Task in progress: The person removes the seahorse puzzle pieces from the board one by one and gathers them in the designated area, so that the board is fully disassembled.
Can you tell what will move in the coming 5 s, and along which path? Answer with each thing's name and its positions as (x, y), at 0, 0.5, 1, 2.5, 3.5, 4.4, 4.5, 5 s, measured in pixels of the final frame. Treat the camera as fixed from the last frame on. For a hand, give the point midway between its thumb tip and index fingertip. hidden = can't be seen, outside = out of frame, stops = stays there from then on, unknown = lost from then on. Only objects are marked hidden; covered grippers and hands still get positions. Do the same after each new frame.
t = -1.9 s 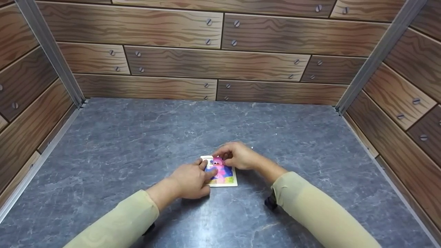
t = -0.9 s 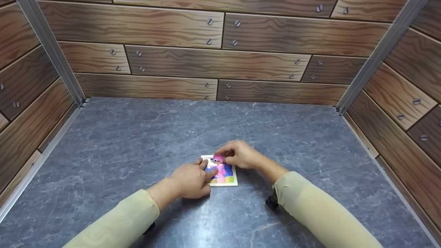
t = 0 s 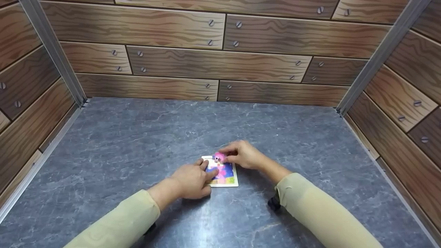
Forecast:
pink seahorse head puzzle piece: (220, 157) (231, 148) (245, 147) (255, 151) stops
right hand: (227, 159) (239, 151) (253, 148) (261, 152) (262, 153) (263, 149) (263, 148) (256, 148)

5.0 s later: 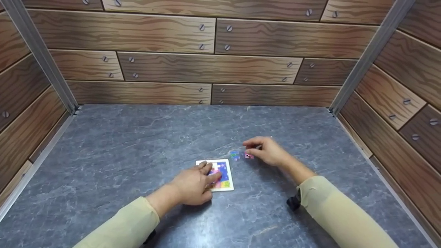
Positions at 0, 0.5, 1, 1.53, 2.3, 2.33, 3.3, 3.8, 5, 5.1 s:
right hand: (250, 151) (236, 161) (228, 168) stops

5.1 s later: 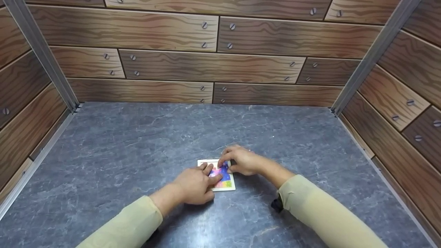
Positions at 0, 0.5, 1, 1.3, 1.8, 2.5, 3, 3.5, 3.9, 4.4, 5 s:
dark blue corner puzzle piece: (225, 165) (225, 165) (225, 165) (225, 164) (225, 164) (226, 164) (227, 161) (237, 152) (249, 146) (259, 146) (265, 149)
right hand: (230, 171) (230, 169) (230, 168) (230, 168) (230, 168) (230, 167) (232, 163) (243, 154) (255, 148) (264, 148) (271, 151)

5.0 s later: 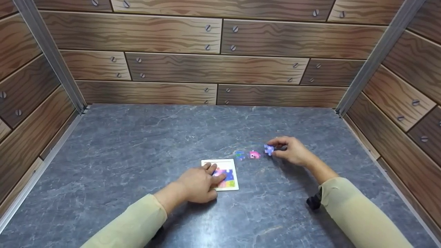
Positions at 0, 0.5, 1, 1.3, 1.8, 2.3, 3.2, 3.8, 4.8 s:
right hand: (275, 152) (276, 155) (274, 157) (275, 157) (275, 157) (275, 157) (276, 150) (251, 155) (221, 175)

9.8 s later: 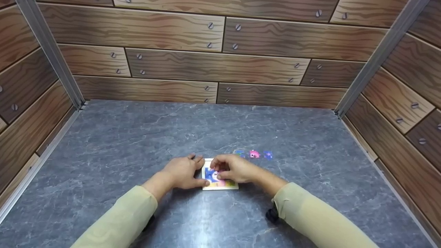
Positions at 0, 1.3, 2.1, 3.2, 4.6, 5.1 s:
blue and white puzzle piece: (212, 174) (212, 175) (212, 166) (242, 155) (243, 167) (243, 167)
right hand: (221, 175) (220, 174) (222, 167) (251, 158) (252, 169) (251, 169)

